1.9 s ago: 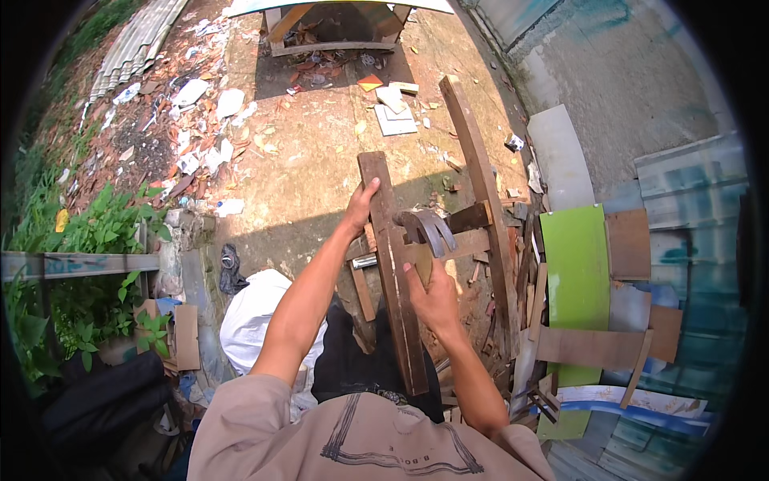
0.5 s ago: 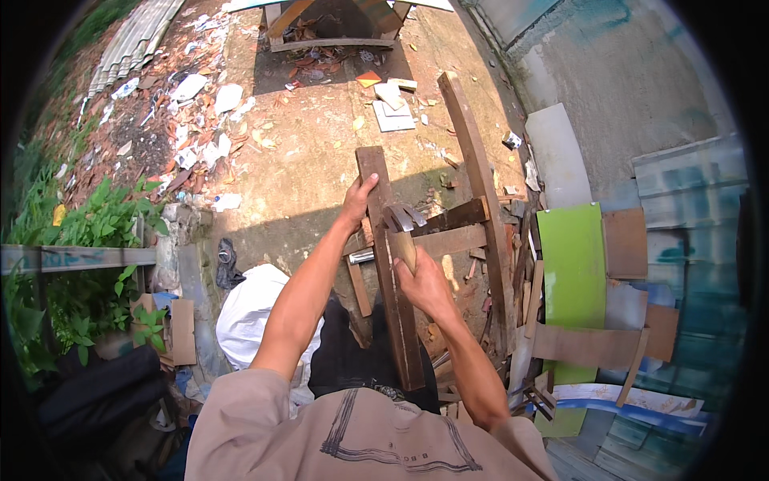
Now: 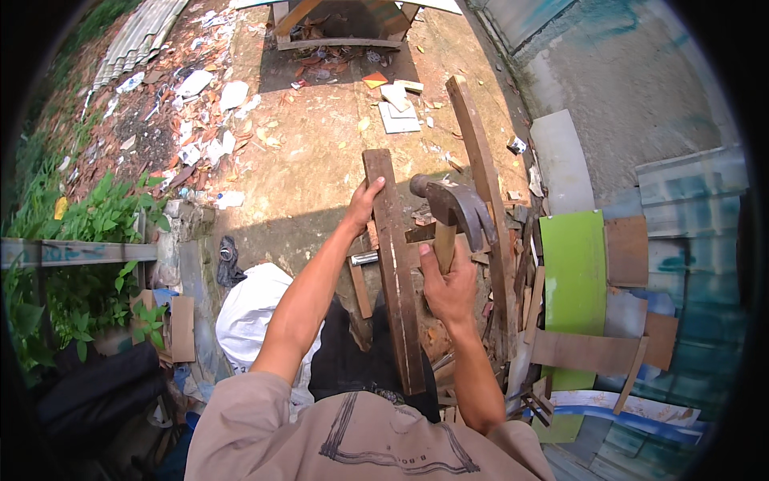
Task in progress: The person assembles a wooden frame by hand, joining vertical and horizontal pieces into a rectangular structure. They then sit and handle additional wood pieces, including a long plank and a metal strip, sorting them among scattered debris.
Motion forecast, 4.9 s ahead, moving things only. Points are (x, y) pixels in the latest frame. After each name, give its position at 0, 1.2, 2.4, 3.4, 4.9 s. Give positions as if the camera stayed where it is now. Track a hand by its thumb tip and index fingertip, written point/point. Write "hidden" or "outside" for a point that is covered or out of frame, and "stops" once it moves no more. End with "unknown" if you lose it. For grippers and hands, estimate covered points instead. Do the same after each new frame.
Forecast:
claw hammer with wooden handle: (448, 225) (420, 243) (447, 224) (481, 243) (428, 229)
wooden frame: (430, 244) (449, 253) (425, 245) (429, 256) (450, 247)
right hand: (424, 246)/(430, 252) (408, 265)/(417, 262) (421, 249)/(429, 250) (430, 265)/(431, 260) (415, 253)/(422, 253)

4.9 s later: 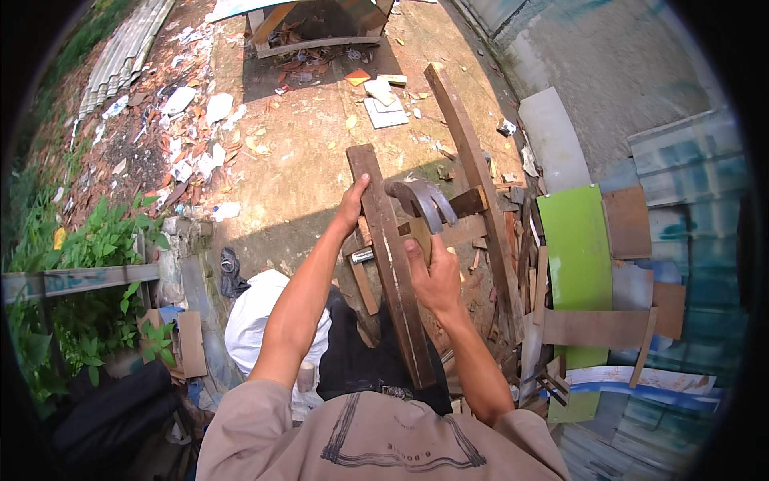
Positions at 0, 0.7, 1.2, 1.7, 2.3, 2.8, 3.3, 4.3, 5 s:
claw hammer with wooden handle: (421, 218) (393, 241) (406, 237) (435, 265) (453, 287) (451, 283) (449, 276) (449, 257) (432, 254)
wooden frame: (447, 234) (442, 239) (442, 235) (439, 235) (428, 235) (415, 222) (424, 231) (432, 236) (447, 233)
left hand: (365, 175)/(377, 181) (367, 176)/(381, 183) (360, 175)/(376, 183) (361, 207)/(388, 223) (373, 274)/(394, 240) (342, 213)/(382, 208) (367, 249)/(378, 221) (390, 254)/(377, 227) (387, 253)/(371, 227)
right hand: (409, 243)/(417, 243) (393, 255)/(405, 258) (395, 256)/(407, 260) (400, 286)/(422, 284) (409, 303)/(429, 306) (409, 297)/(429, 303) (409, 291)/(430, 296) (412, 280)/(432, 274) (403, 275)/(423, 269)

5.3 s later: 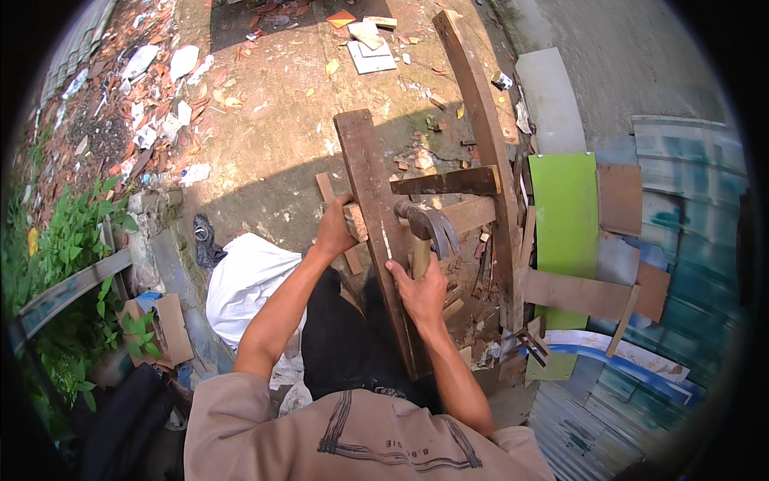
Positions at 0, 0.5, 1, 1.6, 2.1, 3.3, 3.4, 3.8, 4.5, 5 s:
claw hammer with wooden handle: (423, 238) (405, 228) (382, 240) (382, 227) (375, 214) (503, 272) (501, 269) (502, 272) (512, 275) (513, 278)
wooden frame: (451, 219) (446, 215) (441, 219) (441, 216) (437, 210) (444, 214) stops
left hand: (369, 230)/(351, 197) (319, 186)/(341, 183) (311, 180)/(342, 173) (313, 175)/(342, 171) (311, 169)/(336, 165) (383, 247)/(334, 237) (381, 248)/(334, 238) (383, 251)/(341, 244) (399, 253)/(350, 242) (393, 260)/(345, 244)
right hand: (392, 263)/(416, 257) (384, 256)/(406, 250) (384, 261)/(404, 261) (384, 259)/(404, 256) (384, 254)/(400, 248) (498, 303)/(501, 289) (497, 303)/(498, 291) (498, 303)/(496, 294) (502, 301)/(504, 296) (505, 305)/(505, 299)

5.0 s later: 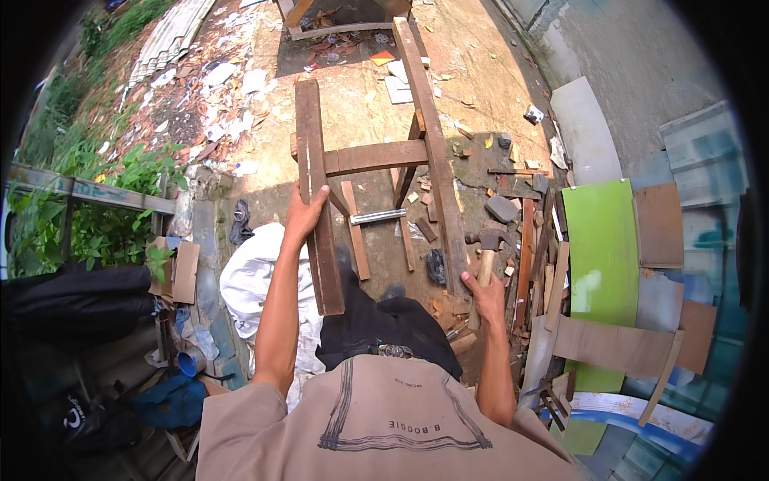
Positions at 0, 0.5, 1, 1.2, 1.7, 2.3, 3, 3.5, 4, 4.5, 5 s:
claw hammer with wooden handle: (487, 256) (480, 247) (476, 254) (468, 292) (431, 341) (440, 329) (435, 293) stops
wooden frame: (375, 158) (376, 155) (375, 155) (374, 154) (377, 156) (374, 153) (371, 153) (376, 161) (371, 155) (379, 165) (379, 177)
left hand: (327, 189)/(301, 183) (322, 209)/(302, 209) (313, 236)/(327, 248) (304, 239)/(332, 250) (303, 238)/(331, 246) (318, 247)/(306, 252) (324, 253)/(300, 256) (331, 255)/(320, 266) (333, 255)/(325, 257) (306, 119)/(284, 128) (313, 92)/(308, 121)
right hand: (462, 273)/(471, 275) (462, 267)/(469, 271) (472, 271)/(466, 276) (462, 305)/(460, 310) (433, 347)/(431, 349) (453, 341)/(452, 346) (488, 305)/(484, 307) (445, 204)/(444, 211) (436, 156)/(449, 166) (420, 78)/(425, 96) (407, 78)/(418, 97)

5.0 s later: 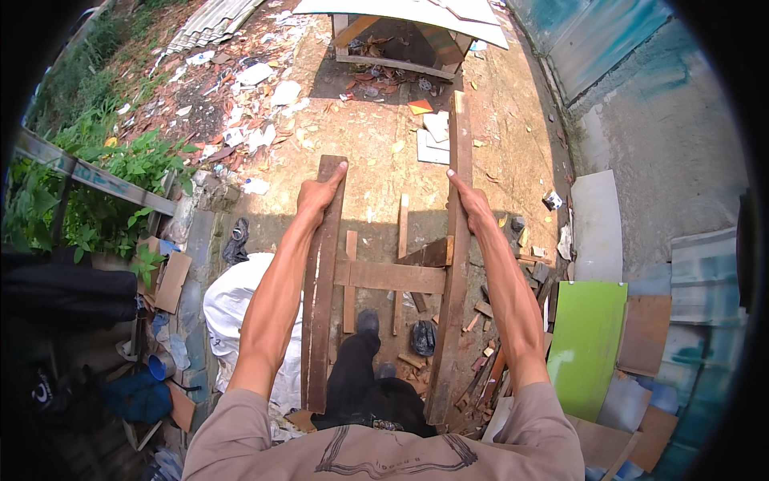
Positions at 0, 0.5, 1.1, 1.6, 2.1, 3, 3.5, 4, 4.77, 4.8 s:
wooden frame: (390, 277) (380, 267) (371, 228) (362, 262) (370, 297) (372, 294) (371, 280) (368, 269) (367, 256) (367, 255)
left hand: (345, 165)/(331, 191) (300, 159)/(302, 198) (288, 230)/(306, 243) (293, 310)/(307, 300) (315, 349)/(333, 346) (350, 347)/(344, 351) (353, 350)/(350, 357) (350, 343)/(342, 345) (340, 274)/(323, 269) (340, 274)/(323, 269)
right hand: (448, 175)/(452, 193) (465, 177)/(466, 182) (438, 246)/(447, 239) (442, 301)/(449, 290) (427, 368)/(439, 351) (448, 368)/(451, 363) (450, 371)/(453, 365) (430, 357)/(440, 352) (402, 281)/(412, 280) (402, 281)/(412, 280)

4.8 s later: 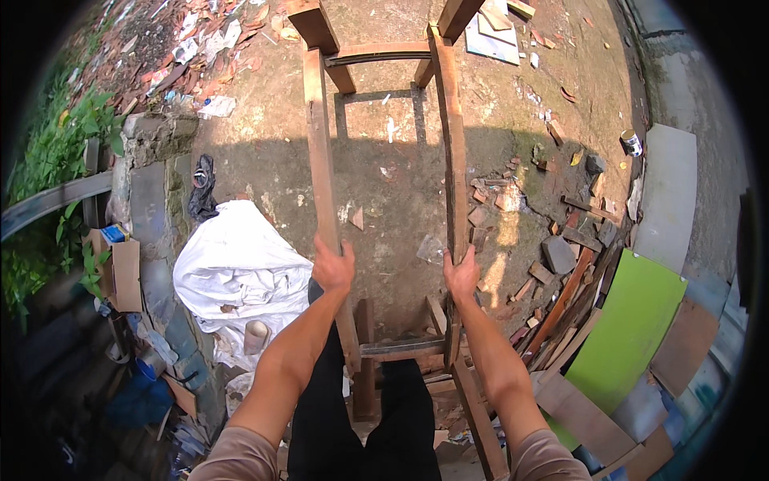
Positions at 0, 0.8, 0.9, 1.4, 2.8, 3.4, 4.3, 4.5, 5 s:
wooden frame: (390, 204) (391, 197) (392, 198) (391, 201) (398, 202) (394, 212) (395, 235) (394, 236) (394, 244)
left hand: (344, 241)/(316, 233) (344, 238)/(316, 232) (344, 237)/(317, 230) (344, 235)/(318, 230) (349, 235)/(325, 225) (349, 230)/(322, 224) (348, 264)/(323, 257) stops
right hand: (447, 251)/(464, 248) (448, 247)/(465, 243) (448, 248)/(465, 243) (449, 246)/(467, 242) (453, 244)/(473, 243) (451, 243)/(469, 241) (450, 280)/(465, 280) stops

